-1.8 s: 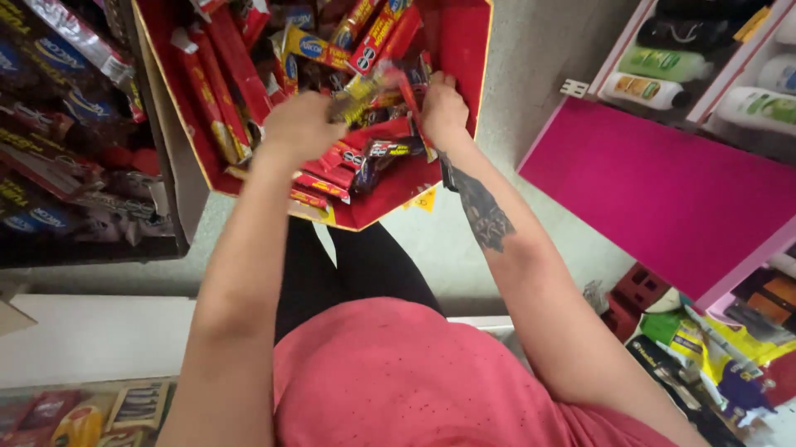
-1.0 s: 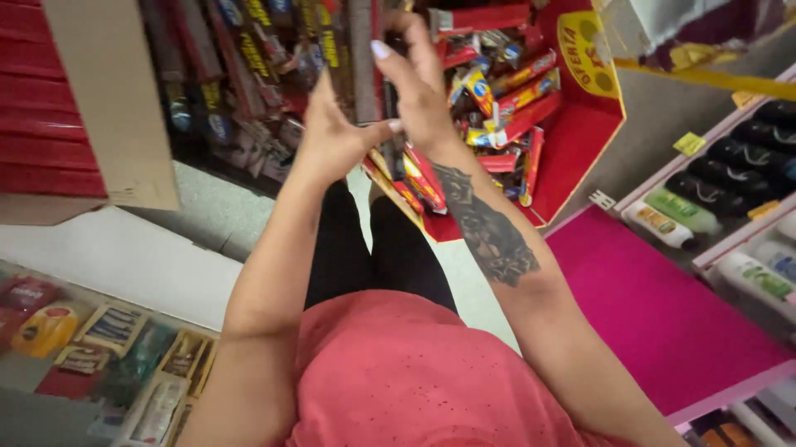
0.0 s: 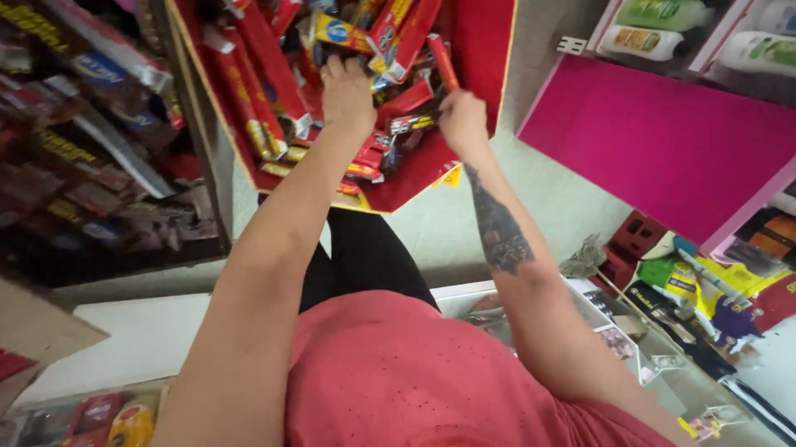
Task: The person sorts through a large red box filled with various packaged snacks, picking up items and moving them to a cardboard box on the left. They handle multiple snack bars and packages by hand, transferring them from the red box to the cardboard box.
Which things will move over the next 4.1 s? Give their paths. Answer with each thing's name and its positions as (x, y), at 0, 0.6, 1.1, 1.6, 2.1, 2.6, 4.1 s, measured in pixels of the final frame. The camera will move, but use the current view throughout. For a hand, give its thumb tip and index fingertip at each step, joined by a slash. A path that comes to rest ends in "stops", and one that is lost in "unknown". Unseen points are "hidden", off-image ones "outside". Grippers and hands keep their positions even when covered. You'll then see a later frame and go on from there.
bunch of brown wrapped snack bars: (404, 130) (412, 115) (430, 74) (453, 80) (429, 95) (416, 75) (420, 114)
left hand: (368, 106)/(349, 67) (379, 92)/(357, 43) (419, 122)/(397, 82) (405, 49)/(359, 46) (414, 129)/(404, 119) (403, 102)/(406, 108) (432, 127)/(407, 114)
right hand: (454, 108)/(443, 100) (408, 84)/(431, 76) (426, 59)/(451, 39) (470, 80)/(487, 50) (425, 102)/(459, 87) (417, 79)/(448, 55) (417, 141)/(426, 105)

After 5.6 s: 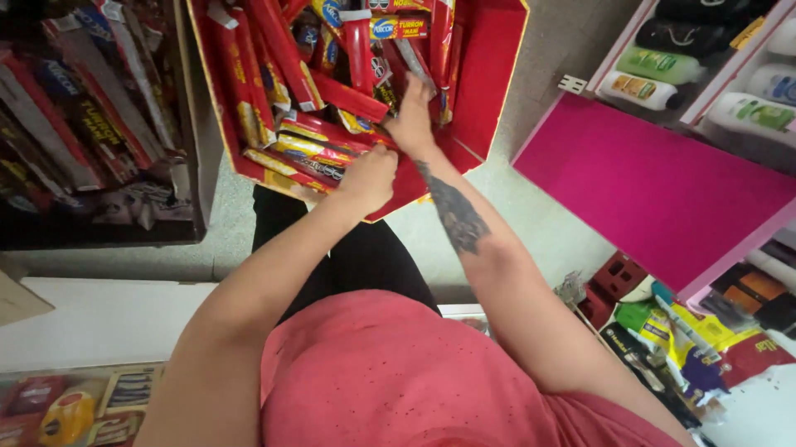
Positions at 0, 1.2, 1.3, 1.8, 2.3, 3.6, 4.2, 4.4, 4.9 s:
bunch of brown and red snack bars: hidden hidden hidden (411, 93) (462, 70) outside outside outside hidden
left hand: (380, 176)/(389, 168) (411, 152)/(414, 138) (411, 150)/(414, 144) (410, 161)/(412, 143) (420, 95)/(413, 96) outside (102, 71)/(85, 25) (323, 93)/(332, 70) (389, 83)/(350, 32)
right hand: (384, 116)/(404, 76) (379, 91)/(398, 55) (379, 89)/(396, 60) (406, 89)/(419, 58) (456, 92)/(464, 67) outside outside (357, 29)/(345, 14) (353, 37)/outside

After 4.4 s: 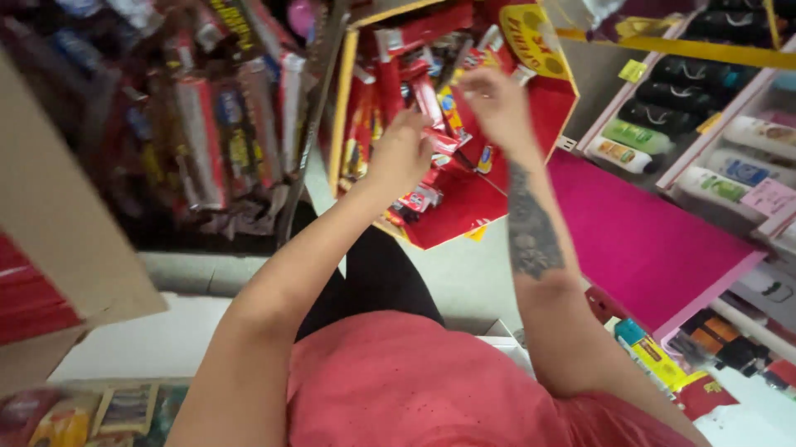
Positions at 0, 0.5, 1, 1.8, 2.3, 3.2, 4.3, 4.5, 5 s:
bunch of black Arcor chocolate bars: hidden hidden (454, 66) (428, 66) (425, 66) (459, 101) (185, 66) stops
left hand: (425, 139)/(433, 121) (453, 132)/(434, 88) (430, 93)/(447, 75) (456, 108)/(459, 84) (448, 131)/(439, 90) (471, 161)/(459, 115) (433, 120)/(433, 98) (426, 78)/(413, 56) (431, 103)/(416, 58)
right hand: (464, 93)/(459, 81) (438, 94)/(452, 60) (480, 57)/(487, 34) (454, 49)/(447, 17) (459, 45)/(442, 19) (482, 121)/(489, 96) (458, 89)/(448, 70) (460, 84)/(457, 59) (447, 97)/(447, 75)

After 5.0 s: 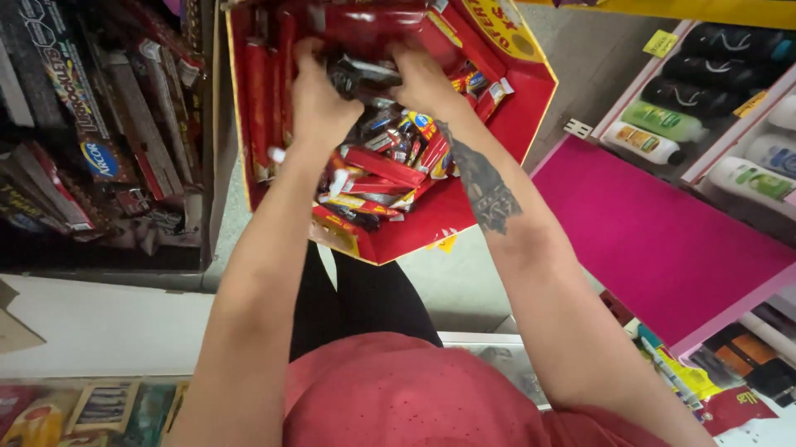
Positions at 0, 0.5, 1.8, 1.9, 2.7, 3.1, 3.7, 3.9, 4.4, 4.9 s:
bunch of dark and red snack bars: (363, 77) (306, 89) (323, 68) (349, 61) (383, 148) (147, 234) (103, 239) stops
left hand: (351, 100)/(324, 46) (310, 100)/(285, 89) (282, 116)/(256, 62) (278, 113)/(279, 75) (347, 144)/(362, 125) (43, 277)/(83, 230) (83, 259)/(45, 268) (148, 285)/(93, 278) (342, 201)/(329, 166) (379, 230)/(381, 221)
right hand: (388, 90)/(386, 64) (353, 113)/(353, 84) (385, 85)/(383, 48) (395, 91)/(410, 68) (374, 174)/(373, 133) (134, 302)/(98, 233) (178, 290)/(134, 268) (310, 204)/(283, 191) (375, 143)/(365, 114) (438, 160)/(449, 148)

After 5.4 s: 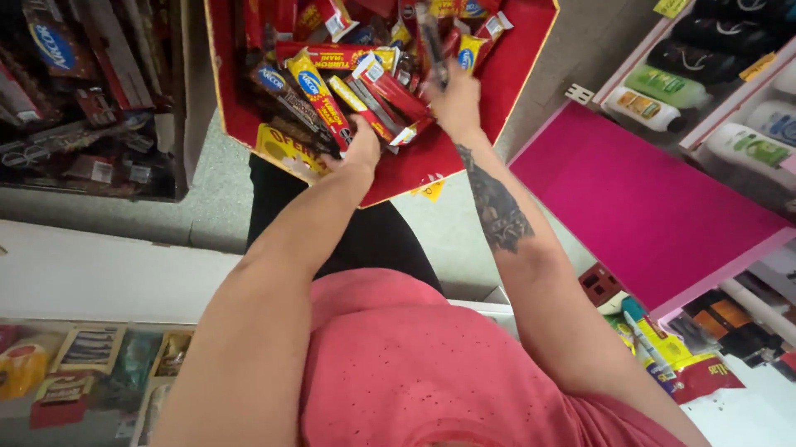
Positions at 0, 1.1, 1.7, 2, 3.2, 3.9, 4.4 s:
bunch of dark turron bars: (433, 50) (394, 79) (349, 7) (70, 90) outside stops
bunch of brown, red and silver snack bars: hidden hidden hidden hidden hidden (360, 65) (399, 36)
left hand: (318, 154)/(347, 150) (365, 126)/(337, 95) (332, 28)/outside (98, 132)/outside outside (329, 141)/(334, 104) (361, 115)/(368, 96)
right hand: (429, 84)/(435, 76) (398, 73)/(435, 41) outside outside (103, 62)/(56, 11) (359, 104)/(371, 70) (387, 58)/(386, 46)

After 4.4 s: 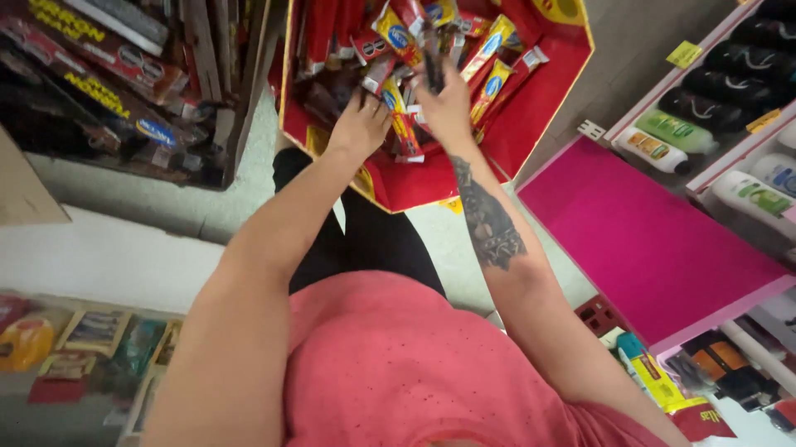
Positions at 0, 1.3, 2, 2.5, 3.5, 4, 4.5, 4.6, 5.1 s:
bunch of brown, red and silver snack bars: (430, 62) (401, 103) outside outside hidden hidden hidden hidden hidden
left hand: (383, 129)/(391, 112) (342, 155)/(340, 135) (125, 80)/outside outside outside outside (104, 116)/(118, 113) (271, 125)/(279, 109) (359, 77)/(325, 56)
right hand: (417, 80)/(418, 69) (444, 98)/(449, 75) (30, 71)/(41, 18) outside unknown

